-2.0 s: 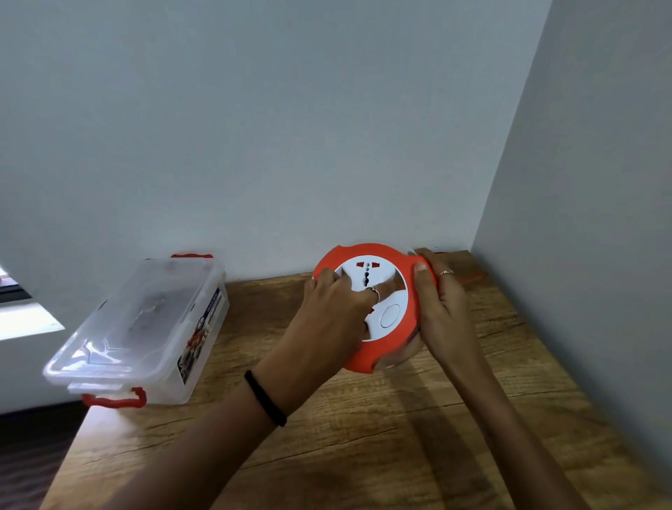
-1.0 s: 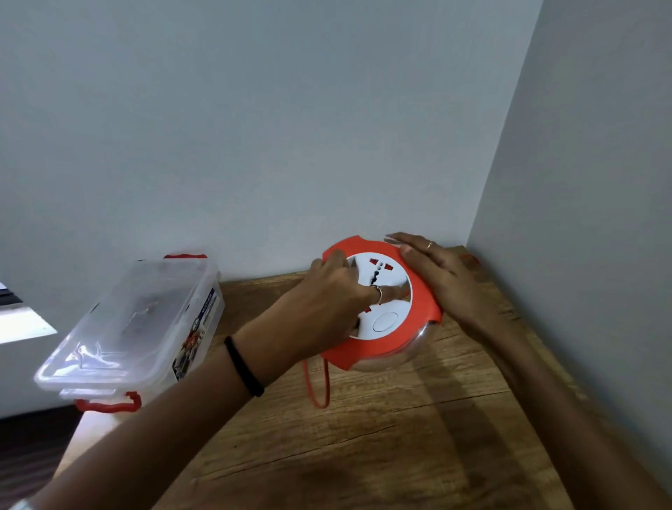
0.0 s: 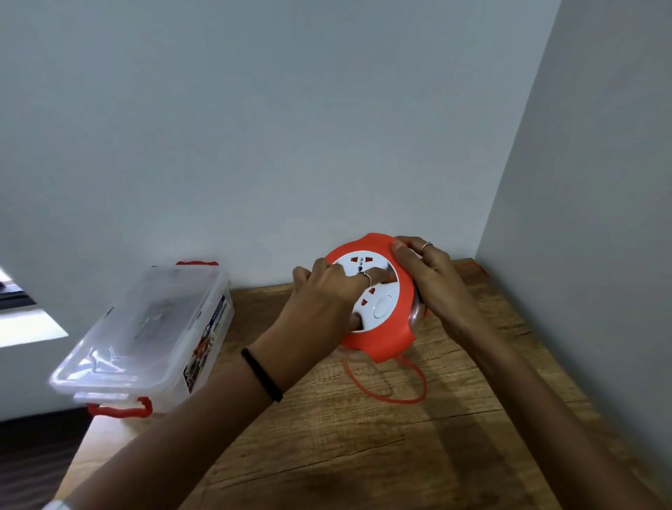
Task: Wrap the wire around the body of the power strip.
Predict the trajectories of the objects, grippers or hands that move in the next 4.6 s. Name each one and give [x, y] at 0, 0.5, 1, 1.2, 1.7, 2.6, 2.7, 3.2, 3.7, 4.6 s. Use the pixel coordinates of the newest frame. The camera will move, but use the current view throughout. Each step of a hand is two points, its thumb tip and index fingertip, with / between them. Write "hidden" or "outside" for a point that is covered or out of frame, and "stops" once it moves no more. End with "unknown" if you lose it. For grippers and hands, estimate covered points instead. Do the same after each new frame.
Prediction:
round orange and white power strip reel with cord: [368, 297] [383, 317] [360, 314] [382, 326] [383, 357] [390, 380] [377, 364] [384, 321] [376, 313] [374, 325]
left hand: [359, 300]/[389, 254] [350, 328]/[384, 301] [353, 305]/[383, 267] [377, 320]/[403, 278] [374, 344]/[413, 325] [375, 367]/[429, 355] [361, 358]/[416, 346] [343, 324]/[398, 308] [356, 309]/[401, 291] [361, 300]/[404, 298]
right hand: [395, 240]/[383, 240] [368, 240]/[364, 269] [456, 290]/[435, 306] [430, 320]/[422, 301] [395, 286]/[389, 320] [381, 300]/[389, 332] [392, 290]/[386, 319] [423, 267]/[397, 266] [405, 267]/[389, 280] [420, 281]/[398, 284]

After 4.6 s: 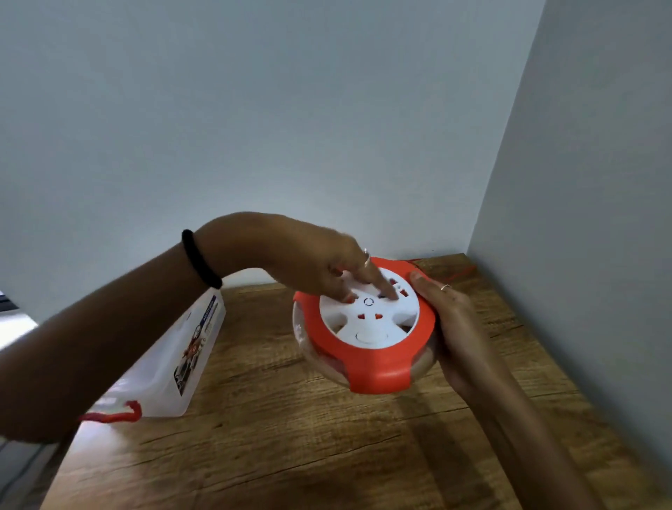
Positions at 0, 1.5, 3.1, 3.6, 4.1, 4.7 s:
round orange and white power strip reel with cord: [368, 321] [371, 314] [359, 358] [344, 385] [344, 382] [382, 348]
left hand: [353, 296]/[398, 293] [347, 267]/[340, 258] unknown
right hand: [413, 275]/[391, 279] [368, 335]/[352, 291] [351, 367]/[366, 315] [334, 376]/[364, 338] [378, 345]/[367, 341] [473, 263]/[465, 256]

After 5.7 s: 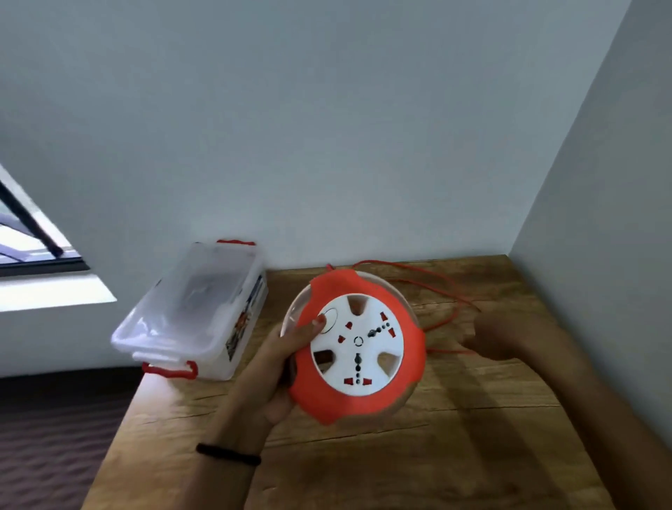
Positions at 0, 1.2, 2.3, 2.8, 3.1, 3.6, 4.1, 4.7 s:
round orange and white power strip reel with cord: [355, 345] [327, 315] [331, 318] [327, 312] [336, 308] [337, 323] [342, 333] [334, 316]
left hand: [337, 337]/[347, 311] [324, 297]/[327, 274] [317, 297]/[325, 273] [327, 294]/[331, 273] [335, 300]/[336, 276] [321, 301]/[329, 279] [325, 310]/[332, 285] [314, 296]/[324, 274]
right hand: [462, 333]/[473, 337] [318, 312]/[346, 283] [327, 337]/[332, 285] [324, 317]/[349, 275] [343, 284]/[373, 273] [373, 304]/[389, 283] [335, 351]/[357, 299] [321, 332]/[340, 274]

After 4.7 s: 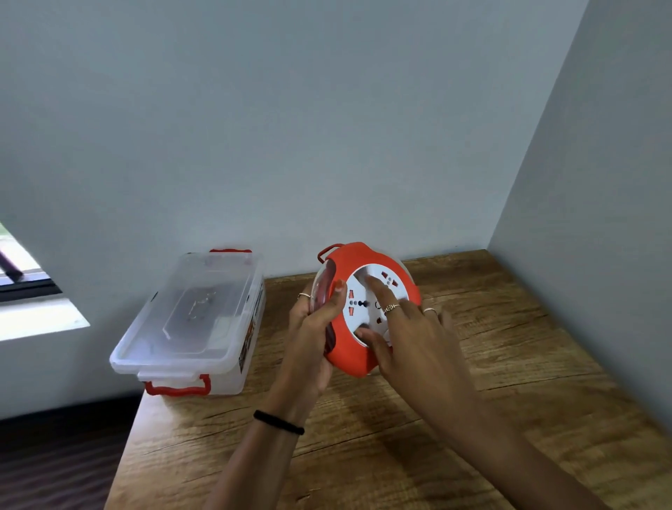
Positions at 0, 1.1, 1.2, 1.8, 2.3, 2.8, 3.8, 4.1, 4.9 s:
round orange and white power strip reel with cord: [364, 308] [373, 336] [373, 343] [363, 329] [359, 335] [350, 346] [369, 364] [375, 362] [363, 368]
left hand: [347, 289]/[347, 269] [380, 322]/[367, 293] [384, 327]/[371, 298] [344, 303]/[349, 281] [341, 304]/[346, 283] [346, 320]/[344, 295] [355, 333]/[359, 307] [356, 332]/[361, 309] [368, 351]/[360, 319]
right hand: [352, 326]/[367, 267] [367, 323]/[377, 327] [371, 335]/[378, 338] [389, 360]/[364, 299] [362, 341]/[330, 294] [350, 357]/[345, 301] [369, 389]/[357, 320] [400, 392]/[360, 335] [353, 369]/[384, 332]

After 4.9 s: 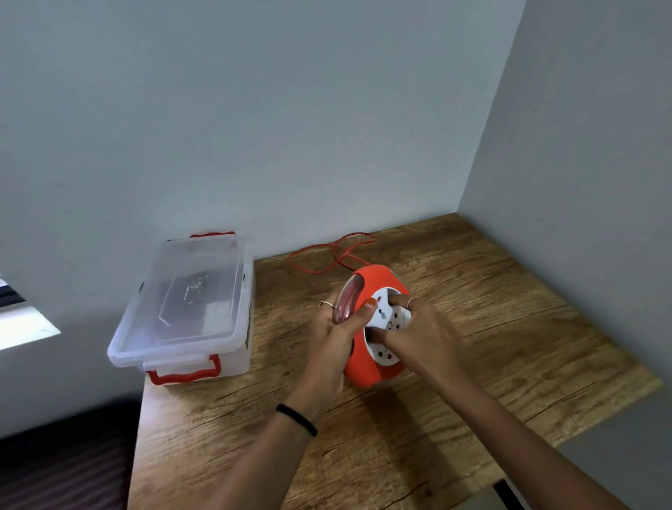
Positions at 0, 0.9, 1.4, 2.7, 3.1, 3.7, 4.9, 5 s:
round orange and white power strip reel with cord: [373, 324] [377, 329] [376, 328] [380, 326] [384, 320] [382, 316] [383, 311] [382, 308]
left hand: [377, 307]/[363, 280] [360, 300]/[363, 280] [358, 296]/[362, 277] [384, 301]/[375, 278] [365, 292]/[364, 272] [364, 286]/[366, 266] stops
right hand: [365, 326]/[386, 290] [415, 375]/[368, 319] [396, 348]/[360, 309] [384, 299]/[398, 312] [393, 341]/[393, 298] [390, 346]/[389, 316] [390, 323]/[401, 290] [388, 325]/[394, 287]

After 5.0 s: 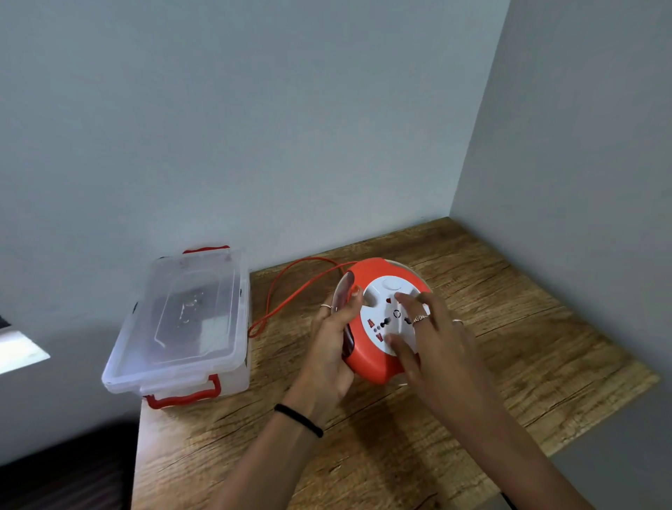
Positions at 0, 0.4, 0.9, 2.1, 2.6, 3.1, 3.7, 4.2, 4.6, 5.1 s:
round orange and white power strip reel with cord: [383, 320] [383, 322] [389, 325] [388, 305] [380, 309] [381, 317] [379, 302] [371, 293] [369, 296] [369, 286]
left hand: [365, 293]/[362, 273] [362, 295]/[361, 275] [376, 296]/[377, 275] [382, 292]/[374, 279] [387, 299]/[372, 278] [354, 291]/[368, 287] [346, 276]/[358, 275] [356, 267]/[357, 266] [384, 285]/[367, 265] [338, 264]/[355, 261]
right hand: [390, 336]/[394, 297] [389, 374]/[369, 305] [391, 352]/[388, 320] [370, 294]/[407, 266] [381, 282]/[387, 303] [396, 345]/[376, 298] [408, 357]/[388, 345] [359, 282]/[388, 252] [379, 274]/[374, 293] [381, 317]/[381, 276]

